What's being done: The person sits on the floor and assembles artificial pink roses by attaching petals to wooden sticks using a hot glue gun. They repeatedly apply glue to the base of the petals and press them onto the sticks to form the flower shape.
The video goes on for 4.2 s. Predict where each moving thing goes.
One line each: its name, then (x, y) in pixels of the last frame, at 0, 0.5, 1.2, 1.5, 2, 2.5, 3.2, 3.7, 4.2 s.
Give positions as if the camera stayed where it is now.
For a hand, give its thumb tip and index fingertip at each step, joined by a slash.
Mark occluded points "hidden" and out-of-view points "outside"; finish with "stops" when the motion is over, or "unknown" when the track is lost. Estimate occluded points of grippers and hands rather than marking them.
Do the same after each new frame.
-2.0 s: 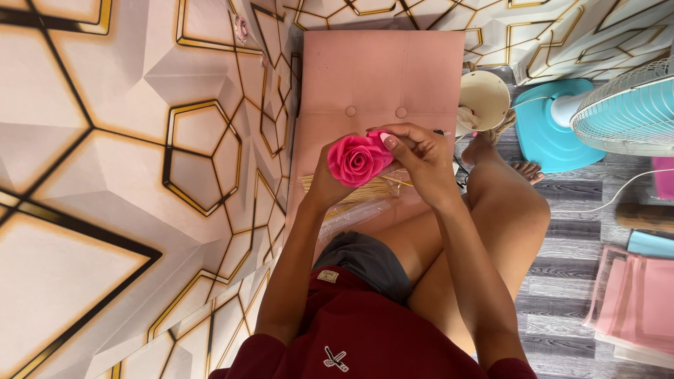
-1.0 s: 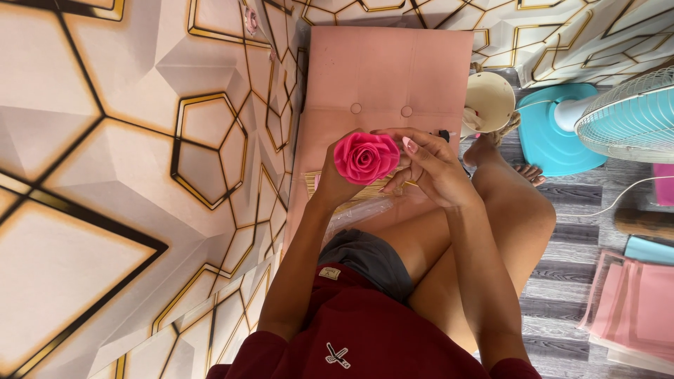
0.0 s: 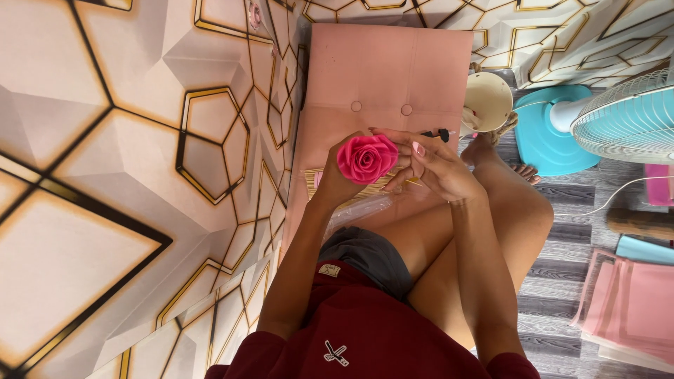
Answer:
pink ribbon rose on a wooden stick: (366, 159) (363, 154) (371, 163) (373, 168) (376, 194) (376, 178) (413, 89) (418, 78) (414, 98)
pink satin petal: hidden hidden hidden hidden hidden (448, 157) (456, 163) (453, 158) (442, 131)
left hand: (394, 190)/(374, 161) (384, 170)/(373, 153) (387, 181)/(383, 163) (391, 185)/(387, 165) (401, 205)/(387, 179) (396, 193)/(388, 172) (431, 100)/(434, 62) (424, 84)/(432, 61) (415, 98)/(424, 88)
right hand: (418, 147)/(382, 134) (424, 160)/(380, 133) (443, 173)/(390, 140) (448, 172)/(390, 143) (459, 180)/(396, 166) (443, 161)/(446, 129) (457, 154)/(448, 144) (460, 158)/(453, 138) (448, 133)/(440, 132)

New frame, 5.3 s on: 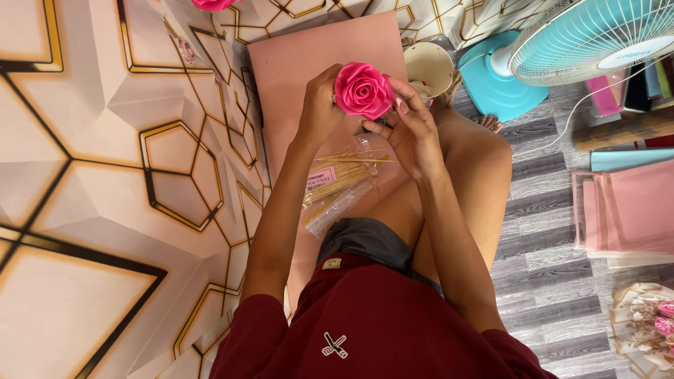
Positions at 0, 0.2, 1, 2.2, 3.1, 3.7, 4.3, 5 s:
pink ribbon rose on a wooden stick: (362, 91) (365, 92) (361, 98) (360, 106) (358, 110) (360, 118) (345, 148) (311, 153)
left hand: (364, 88)/(366, 73) (363, 90)/(366, 76) (362, 97)/(362, 82) (363, 106)/(359, 103) (362, 108)/(360, 102) (364, 116)/(361, 108) (351, 143)/(344, 136) (353, 157)/(336, 162)
right hand: (398, 105)/(387, 81) (399, 106)/(388, 80) (394, 119)/(388, 85) (396, 125)/(388, 92) (395, 129)/(383, 96) (403, 138)/(387, 97) (398, 137)/(363, 113) (354, 135)/(358, 121)

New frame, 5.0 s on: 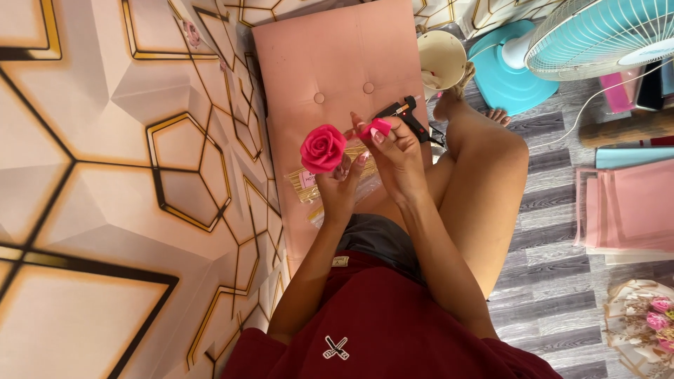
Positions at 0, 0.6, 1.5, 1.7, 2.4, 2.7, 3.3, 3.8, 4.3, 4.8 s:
pink ribbon rose on a wooden stick: (323, 149) (317, 144) (325, 127) (317, 129) (322, 141) (326, 137) (321, 131) (326, 127) (306, 129) (288, 132)
pink satin petal: (374, 131) (373, 149) (385, 154) (389, 150) (354, 152) (351, 153) (377, 136) (379, 120) (363, 127) (344, 134)
left hand: (367, 155)/(349, 160) (335, 157)/(347, 139) (325, 154)/(332, 160) (323, 156)/(329, 167) (340, 161)/(337, 164) (340, 158)/(343, 158) (339, 153)/(352, 147) (371, 147)/(361, 144) (346, 143)/(340, 128) (331, 145)/(325, 134)
right hand: (370, 132)/(374, 117) (379, 142)/(375, 133) (389, 149)/(391, 138) (392, 146)/(394, 132) (356, 145)/(365, 128) (358, 147)/(361, 128) (385, 139)/(383, 122) (384, 121)/(381, 117) (370, 131)/(370, 120) (340, 147)/(344, 149)

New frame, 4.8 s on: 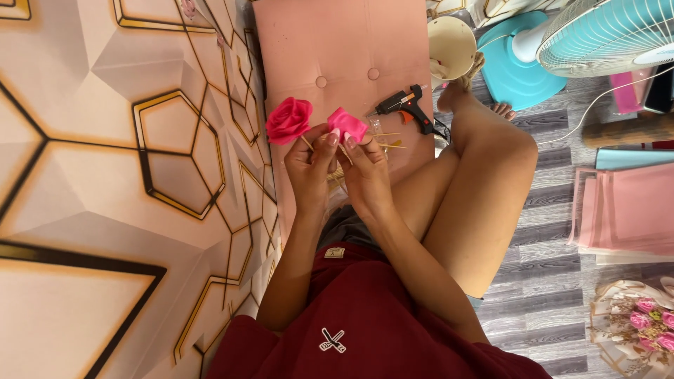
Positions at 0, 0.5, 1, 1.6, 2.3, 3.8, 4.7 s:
pink ribbon rose on a wooden stick: (289, 120) (270, 119) (261, 117) (281, 122) (296, 125) (288, 135) (264, 133)
pink satin petal: (348, 125) (329, 117) (318, 115) (334, 117) (347, 115) (348, 120) (337, 110)
black and orange hot glue gun: (404, 105) (401, 103) (399, 101) (424, 100) (422, 77) (438, 97) (442, 118)
left hand: (333, 136)/(328, 125) (313, 130)/(314, 122) (304, 129)/(304, 122) (326, 130)/(322, 124) (344, 131)/(337, 163) (343, 134)/(338, 133) (325, 133)/(329, 131)
right hand: (344, 139)/(347, 141) (400, 108)/(421, 92) (398, 120)/(419, 104) (416, 116)/(437, 114) (415, 98)/(448, 81) (433, 116)/(468, 106) (435, 132)/(465, 131)

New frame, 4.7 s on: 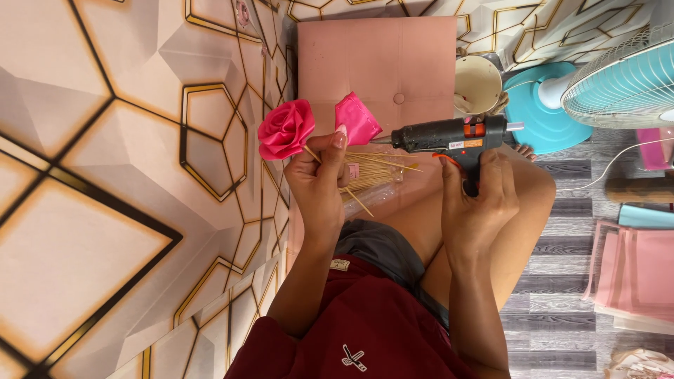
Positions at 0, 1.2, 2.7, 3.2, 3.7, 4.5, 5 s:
pink ribbon rose on a wooden stick: (286, 131) (291, 135) (326, 144) (332, 165) (336, 186) (354, 188) (361, 186)
pink satin petal: (356, 119) (362, 127) (423, 121) (410, 142) (383, 172) (389, 172) hidden
black and orange hot glue gun: (453, 139) (430, 116) hidden (435, 123) stops
left hand: (342, 138)/(346, 137) (343, 143)/(347, 135) (368, 154)/(373, 144) (369, 166)/(349, 151) (362, 165)/(344, 149) (368, 168)/(355, 152) (371, 170)/(360, 155)
right hand: (446, 153)/(475, 155) (425, 126)/(449, 115) (429, 125)/(429, 123) (417, 137)/(420, 127) (388, 173)/(390, 152) (391, 176)/(384, 158) (407, 174)/(392, 163)

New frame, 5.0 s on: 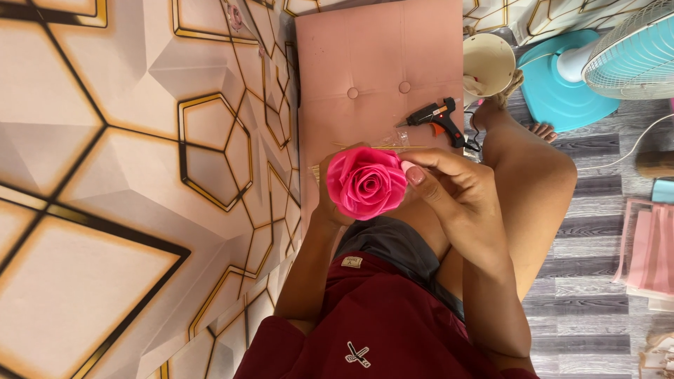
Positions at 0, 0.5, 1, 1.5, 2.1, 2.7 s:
pink ribbon rose on a wooden stick: (365, 183) (368, 179) (369, 179) (371, 177) (372, 175) (367, 159)
left hand: (376, 165)/(364, 151) (376, 165)/(365, 151) (378, 165)/(370, 151) (381, 165)/(375, 152) (377, 161)/(372, 149) (393, 158)/(391, 147)
right hand: (410, 170)/(394, 159) (414, 171)/(397, 156) (416, 173)/(398, 152) (422, 161)/(398, 145) (397, 158)/(387, 148) (410, 165)/(393, 132)

